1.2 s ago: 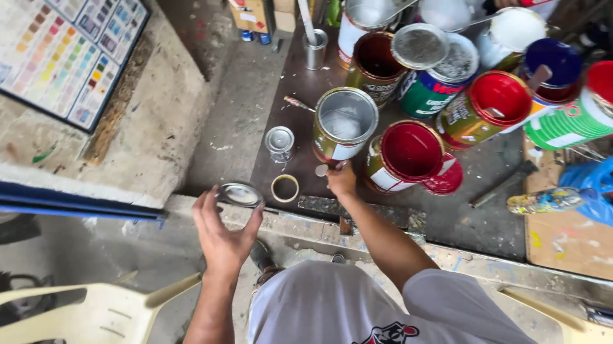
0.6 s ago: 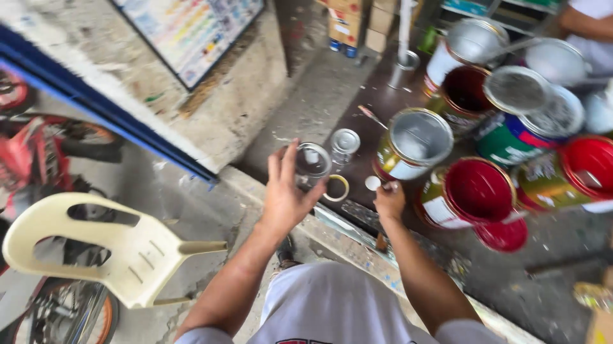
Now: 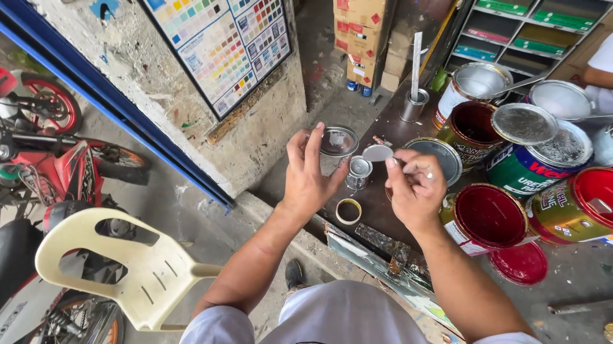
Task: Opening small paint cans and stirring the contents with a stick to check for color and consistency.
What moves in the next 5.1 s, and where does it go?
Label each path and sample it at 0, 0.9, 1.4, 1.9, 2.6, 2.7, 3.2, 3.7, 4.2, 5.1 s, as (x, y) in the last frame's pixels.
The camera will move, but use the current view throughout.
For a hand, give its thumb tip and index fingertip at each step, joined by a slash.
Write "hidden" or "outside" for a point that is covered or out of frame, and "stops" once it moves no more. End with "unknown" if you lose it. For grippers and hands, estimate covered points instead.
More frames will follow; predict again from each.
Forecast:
small round metal can lid: (336, 141) (324, 150) (355, 161) (360, 163) (361, 167) (360, 166) (354, 164) (354, 163) (359, 161) (352, 162)
small gray paint sample disc: (377, 153) (388, 184) (382, 206) (388, 207) (388, 207) (388, 207) (388, 207) (388, 207) (388, 207) hidden
dark metal hammer: (582, 308) (582, 308) (582, 308) (582, 308) (582, 308) (582, 308) (582, 308) (602, 294) (596, 311) (399, 162)
left hand: (344, 157)/(320, 124) (334, 170)/(309, 138) (358, 175)/(351, 151) (356, 172)/(360, 155) (358, 175)/(358, 157) (357, 176)/(356, 158) (355, 173)/(346, 153) (357, 173)/(349, 153) (357, 167)/(354, 155) (344, 159)/(343, 151)
right hand: (391, 161)/(404, 172) (399, 190)/(406, 195) (390, 208)/(399, 209) (348, 247)/(346, 257) outside outside outside (565, 293)/(565, 303) outside/(598, 293) (378, 123)/(367, 141)

